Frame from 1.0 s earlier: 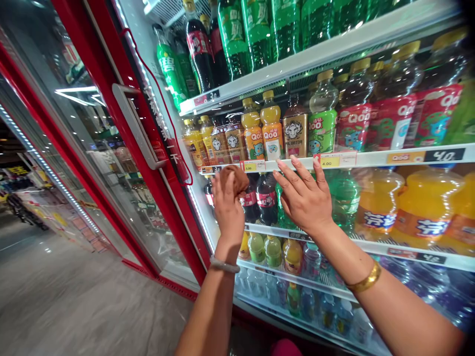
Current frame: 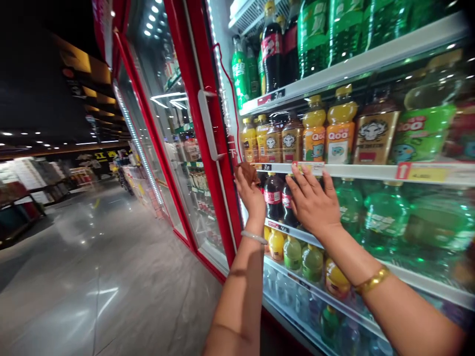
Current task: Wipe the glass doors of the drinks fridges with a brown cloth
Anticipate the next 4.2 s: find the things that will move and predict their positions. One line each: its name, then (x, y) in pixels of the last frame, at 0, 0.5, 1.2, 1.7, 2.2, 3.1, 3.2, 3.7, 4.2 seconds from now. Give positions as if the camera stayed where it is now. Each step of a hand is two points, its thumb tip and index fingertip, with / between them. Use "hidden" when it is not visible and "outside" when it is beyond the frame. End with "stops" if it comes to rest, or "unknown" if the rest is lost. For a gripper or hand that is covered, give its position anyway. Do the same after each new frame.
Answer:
brown cloth: (248, 174) (265, 189) (274, 203) (317, 213) (373, 227) (439, 247) outside outside outside
left hand: (255, 188)/(244, 169) (268, 205)/(258, 185) (278, 215)/(268, 195) (316, 228)/(312, 201) (369, 247)/(355, 216) (405, 266)/(388, 228) (416, 276)/(397, 235) (448, 279)/(462, 244) (449, 278)/(467, 248)
right hand: (292, 197)/(286, 176) (292, 199)/(286, 178) (305, 222)/(294, 203) (370, 239)/(371, 213) (391, 268)/(404, 234) (450, 280)/(425, 253) outside/(461, 272) outside outside

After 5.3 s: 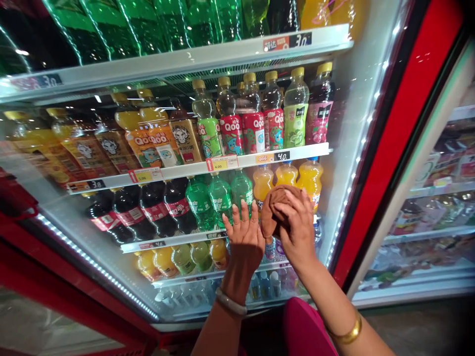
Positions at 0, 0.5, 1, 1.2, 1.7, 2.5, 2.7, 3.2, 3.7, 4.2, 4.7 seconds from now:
brown cloth: (277, 206) (284, 207) (275, 217) (306, 219) (318, 224) (298, 235) (319, 233) (291, 241) (277, 241) (267, 240) (243, 244)
left hand: (256, 225)/(253, 204) (258, 224)/(254, 203) (261, 227)/(256, 205) (265, 233)/(262, 210) (282, 242)/(283, 220) (283, 246)/(283, 225) (274, 247)/(271, 226) (260, 251)/(256, 233) (250, 253)/(245, 235) (240, 258)/(239, 238) (223, 260)/(216, 241)
right hand: (283, 219)/(275, 209) (289, 221)/(283, 212) (282, 229)/(273, 222) (310, 228)/(308, 215) (323, 234)/(321, 222) (303, 249)/(294, 241) (323, 243)/(320, 231) (296, 250)/(290, 241) (284, 252)/(276, 241) (274, 250)/(268, 237) (255, 254)/(246, 238)

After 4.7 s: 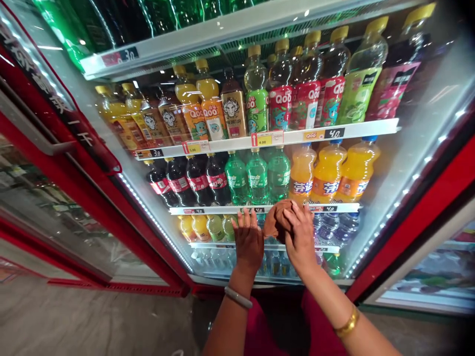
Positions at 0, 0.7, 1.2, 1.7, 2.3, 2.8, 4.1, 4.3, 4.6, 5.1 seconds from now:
brown cloth: (279, 219) (249, 218) (238, 222) (234, 222) (223, 230) (213, 233) (183, 223) (187, 231) (202, 233) (216, 220)
left hand: (257, 231)/(253, 213) (243, 236)/(237, 217) (235, 238)/(227, 220) (227, 238)/(220, 219) (216, 238)/(206, 219) (194, 236)/(190, 218) (180, 242)/(171, 226) (192, 244)/(185, 229) (206, 237)/(183, 231) (215, 230)/(204, 214)
right hand: (290, 229)/(284, 213) (258, 232)/(245, 223) (246, 235)/(233, 227) (240, 233)/(228, 225) (231, 238)/(219, 231) (216, 239)/(204, 234) (183, 239)/(172, 227) (196, 251)/(188, 238) (227, 239)/(215, 230) (247, 234)/(238, 219)

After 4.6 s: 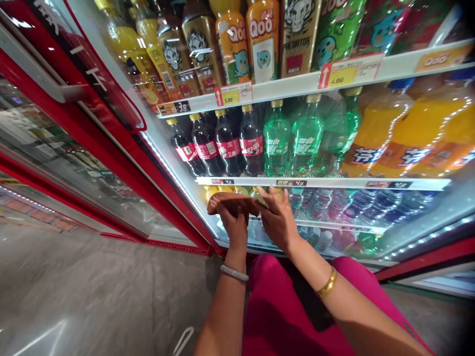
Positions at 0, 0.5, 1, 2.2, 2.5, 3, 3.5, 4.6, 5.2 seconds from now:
brown cloth: (232, 203) (253, 189) (263, 198) (337, 202) (357, 204) (379, 203) (437, 200) outside outside
left hand: (237, 207)/(213, 199) (251, 200)/(240, 182) (259, 206)/(252, 187) (327, 210)/(334, 195) (342, 212)/(350, 193) (369, 210)/(378, 192) (427, 210)/(438, 189) outside outside
right hand: (264, 211)/(250, 200) (287, 207)/(279, 190) (299, 207)/(290, 191) (341, 203)/(334, 187) (355, 206)/(350, 190) (374, 209)/(370, 191) (453, 215)/outside (472, 226)/outside outside

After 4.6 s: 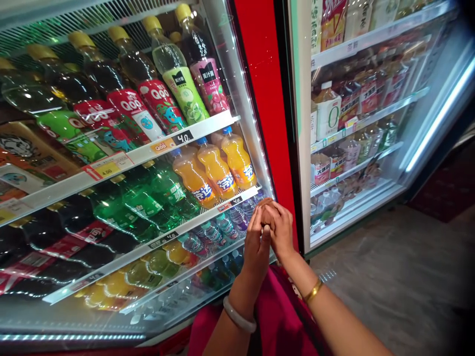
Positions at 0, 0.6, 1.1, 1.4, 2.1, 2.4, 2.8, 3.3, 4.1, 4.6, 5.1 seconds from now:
brown cloth: (267, 209) (278, 184) (273, 190) (270, 203) (248, 191) (242, 208) (209, 202) (205, 197) (199, 166) (194, 175) (220, 189)
left hand: (267, 230)/(261, 209) (274, 220)/(263, 197) (262, 220)/(250, 201) (243, 221)/(231, 202) (227, 228)/(210, 211) (211, 221)/(190, 205) (187, 197)/(159, 181) (190, 198)/(163, 183) (190, 196)/(169, 177) stops
right hand: (269, 220)/(267, 206) (280, 199)/(278, 180) (276, 204)/(275, 186) (273, 212)/(271, 197) (248, 206)/(246, 186) (248, 215)/(239, 200) (213, 215)/(198, 206) (204, 211)/(195, 201) (201, 177)/(185, 168) (192, 191)/(178, 179) (217, 193)/(207, 188)

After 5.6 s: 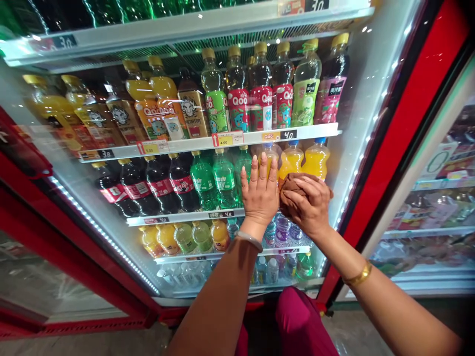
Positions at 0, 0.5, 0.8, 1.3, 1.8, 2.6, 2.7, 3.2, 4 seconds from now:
brown cloth: (297, 194) (293, 187) (309, 161) (292, 170) (276, 182) (251, 198) (253, 187) (249, 196) (239, 166)
left hand: (273, 181)/(274, 159) (271, 182)/(274, 159) (273, 182)/(274, 159) (272, 182)/(273, 160) (248, 184)/(247, 161) (226, 183)/(220, 161) (226, 183)/(220, 161) (226, 183)/(216, 162) (224, 184)/(211, 164)
right hand: (286, 199)/(285, 192) (285, 194)/(283, 187) (297, 169)/(306, 153) (283, 182)/(283, 171) (267, 189)/(264, 181) (245, 204)/(240, 201) (246, 191)/(243, 182) (241, 204)/(238, 198) (233, 177)/(228, 166)

